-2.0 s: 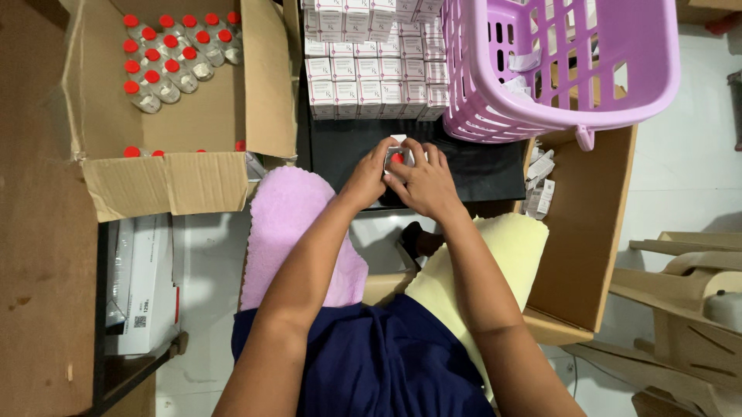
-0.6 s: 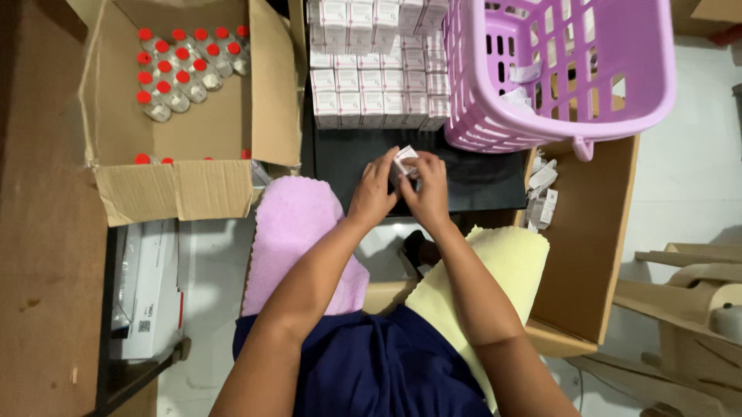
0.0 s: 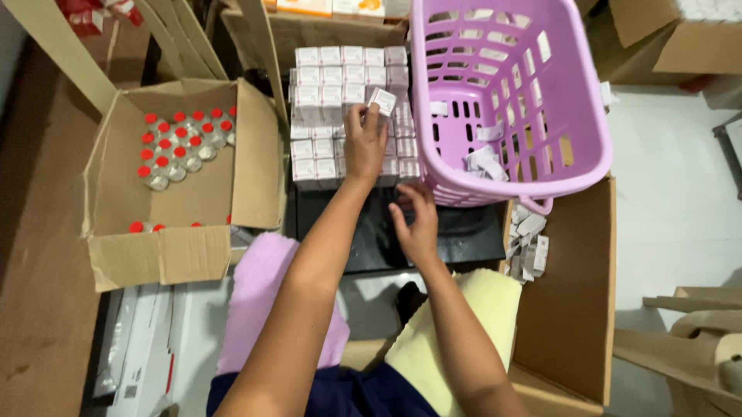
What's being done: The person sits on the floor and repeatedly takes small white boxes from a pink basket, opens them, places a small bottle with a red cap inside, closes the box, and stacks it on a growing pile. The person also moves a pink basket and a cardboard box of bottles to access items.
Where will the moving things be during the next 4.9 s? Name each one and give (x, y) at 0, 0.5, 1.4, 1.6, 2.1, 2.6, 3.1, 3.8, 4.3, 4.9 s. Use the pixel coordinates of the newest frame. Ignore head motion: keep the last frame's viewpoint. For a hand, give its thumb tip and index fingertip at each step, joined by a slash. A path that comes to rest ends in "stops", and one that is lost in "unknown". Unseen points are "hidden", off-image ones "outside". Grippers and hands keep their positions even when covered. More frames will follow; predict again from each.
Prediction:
pink plastic basket: (504, 102) (504, 102) (504, 102) (504, 102) (506, 109) (522, 125) (516, 136) (521, 131) (533, 124) (500, 125)
small red-capped bottle: (170, 168) (170, 168) hidden hidden (190, 162) (271, 190) (366, 222) stops
left hand: (384, 126)/(377, 105) (380, 124)/(375, 100) (175, 157)/(175, 154) (186, 163)/(190, 161) (172, 139)/(174, 135) (364, 215)/(366, 209) (443, 259)/(454, 226) (434, 247)/(440, 233) (453, 182)/(460, 153) (446, 245)/(451, 230)
right hand: (393, 206)/(401, 187) (388, 208)/(392, 192) (354, 233)/(353, 223) (342, 238)/(340, 227) (468, 198)/(482, 187) (471, 231)/(473, 219) (458, 253)/(461, 233) (474, 130)/(467, 130) (500, 225)/(500, 221) (453, 239)/(452, 236)

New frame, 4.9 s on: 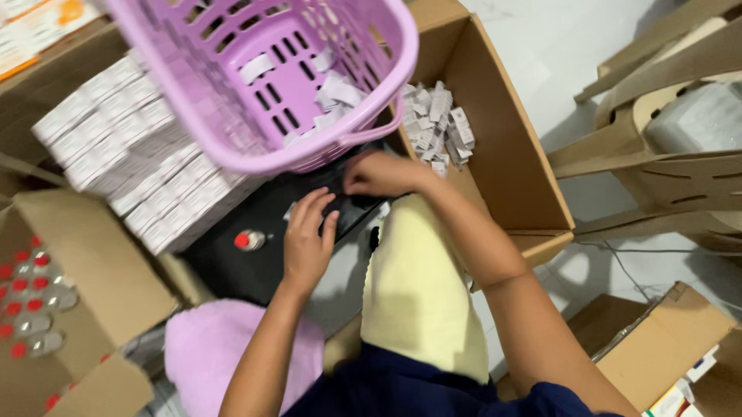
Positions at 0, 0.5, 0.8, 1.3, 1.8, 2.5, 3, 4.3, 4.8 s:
small white medicine box: hidden hidden hidden (381, 106) (351, 148) (261, 273) (240, 255) (262, 250) (266, 249)
folded white paper leaflet: (292, 212) (298, 221) (301, 227) (307, 236) stops
left hand: (334, 213)/(330, 196) (391, 197)/(388, 181) (384, 197)/(379, 180) (390, 189)/(385, 176) (378, 215)/(376, 196) (268, 273)/(244, 240) (259, 262)/(209, 243) (262, 270)/(228, 248) (282, 276)/(254, 243)
right hand: (351, 194)/(350, 190) (404, 125)/(408, 124) (377, 147)/(382, 137) (390, 103)/(397, 99) unknown

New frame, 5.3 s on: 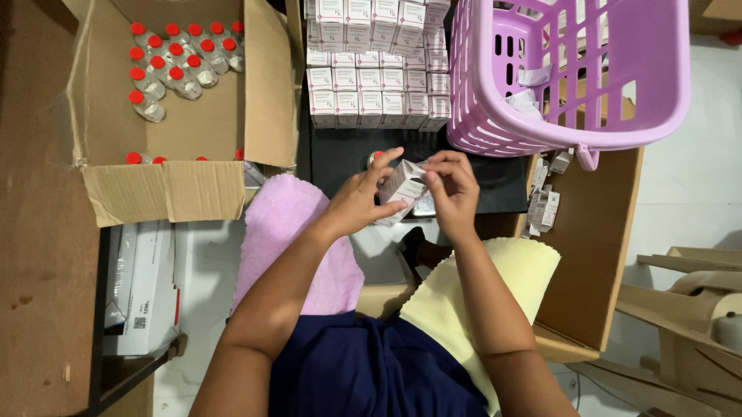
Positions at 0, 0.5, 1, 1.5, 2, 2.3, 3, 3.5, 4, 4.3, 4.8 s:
small white medicine box: (402, 186) (399, 181) (395, 184) (412, 170) (419, 140) (398, 144) stops
small red-capped bottle: (376, 159) (376, 159) (376, 159) hidden hidden hidden (373, 165) (385, 179) (392, 175) (394, 179) (403, 178)
folded white paper leaflet: (424, 204) (424, 204) (423, 194) (421, 185) (420, 177) (418, 179) (410, 180) (399, 176) (396, 184) (388, 184) (392, 178)
left hand: (406, 209)/(398, 149) (401, 203)/(396, 146) (395, 204)/(400, 151) (405, 212)/(407, 151) (411, 164)/(404, 130) (399, 158)/(375, 123) (369, 167)/(373, 151) (383, 183)/(388, 171) (393, 181)/(387, 168) (400, 181)/(384, 172) (384, 171)/(376, 153)
right hand: (429, 174)/(426, 170) (425, 177)/(426, 173) (409, 195)/(416, 189) (433, 163)/(423, 163) (419, 190)/(431, 170) (419, 194)/(431, 176) (417, 181)/(421, 173) (399, 182)/(400, 171) (390, 190)/(396, 167) (390, 192)/(402, 166) (392, 187)/(410, 161)

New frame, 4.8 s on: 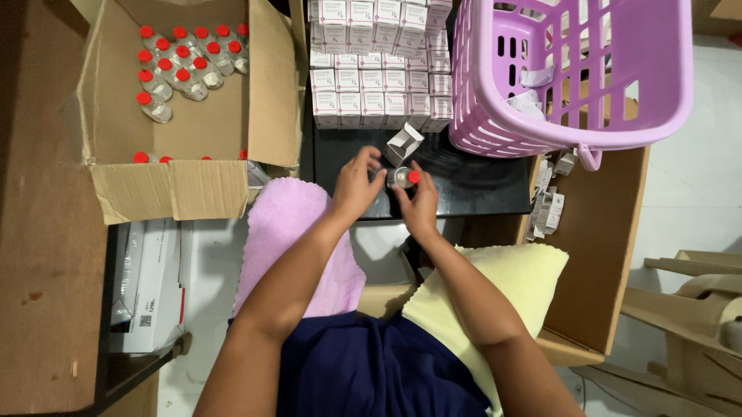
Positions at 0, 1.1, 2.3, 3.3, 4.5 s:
small white medicine box: (403, 145) (423, 163) (418, 170) stops
small red-capped bottle: (406, 178) (461, 150) (434, 178) (426, 179) (414, 174)
folded white paper leaflet: (394, 178) (444, 148) (418, 176) hidden hidden
left hand: (386, 171)/(378, 153) (407, 180)/(419, 168) (404, 176)/(422, 164) (406, 182)/(420, 161) (403, 188)/(405, 160)
right hand: (394, 187)/(412, 161) (444, 159)/(464, 136) (423, 192)/(424, 162) (421, 189)/(422, 164) (429, 188)/(417, 177)

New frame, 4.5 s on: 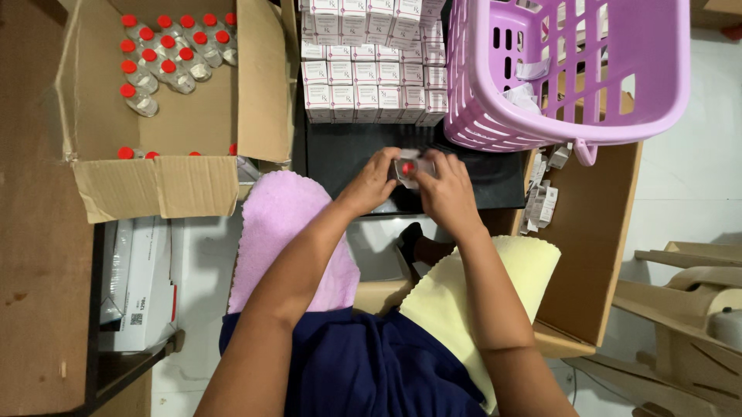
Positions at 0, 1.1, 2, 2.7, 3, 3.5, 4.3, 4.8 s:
small white medicine box: (412, 169) (412, 164) (408, 164) (416, 155) (406, 63) (431, 13) stops
small red-capped bottle: (139, 100) (139, 100) (139, 100) (139, 100) (139, 100) (139, 100) (153, 90) (161, 85)
left hand: (397, 183)/(399, 155) (406, 180)/(395, 140) (405, 177)/(393, 136) (404, 176)/(417, 136) (407, 89)/(406, 41) (408, 21)/(424, 12) (127, 84)/(131, 77) (153, 83)/(157, 83)
right hand: (423, 183)/(410, 172) (432, 178)/(421, 158) (403, 172)/(410, 164) (414, 172)/(419, 157) (421, 160)/(433, 138) (420, 164)/(425, 143) (374, 167)/(372, 152) (344, 165)/(340, 153)

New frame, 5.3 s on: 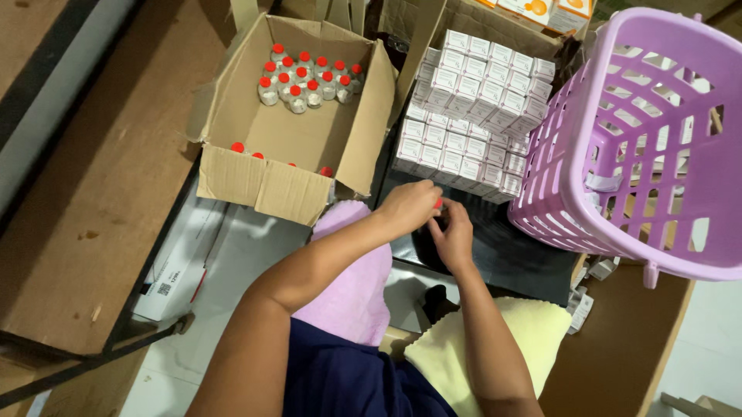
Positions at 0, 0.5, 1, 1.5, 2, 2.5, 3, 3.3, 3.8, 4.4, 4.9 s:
small red-capped bottle: (436, 205) (429, 185) (429, 185) (429, 185) (429, 185) (429, 185) (429, 185) (429, 185) (429, 185) hidden hidden
small red-capped bottle: (238, 148) (252, 137) (264, 127) (275, 101) stops
small red-capped bottle: (257, 156) (257, 156) (257, 156) (257, 156) (288, 115) stops
small red-capped bottle: (292, 164) (292, 164) (292, 164) (292, 164) (292, 164) (292, 164) (292, 164) (292, 164) (301, 139) (310, 112) (312, 109)
small red-capped bottle: (326, 173) (326, 173) (326, 173) (326, 173) (326, 173) (326, 173) (325, 144) (315, 110) (327, 106) stops
left hand: (435, 207)/(433, 195) (256, 138)/(254, 139) (261, 120)/(261, 118) (275, 139)/(274, 129) (281, 112)/(286, 107) (315, 180)/(330, 157) (317, 149)/(319, 146) (308, 104)/(313, 96) (303, 178)/(299, 171) (309, 104)/(311, 104) (272, 173)/(262, 173)
right hand: (428, 219)/(440, 201) (425, 211)/(460, 186) (413, 204)/(430, 183) (413, 202)/(426, 185) (413, 201)/(421, 189) (412, 201)/(419, 192) (411, 201)/(417, 193) (410, 202)/(416, 195) (410, 202)/(414, 195) (416, 198)/(421, 194) (424, 200)/(428, 197)

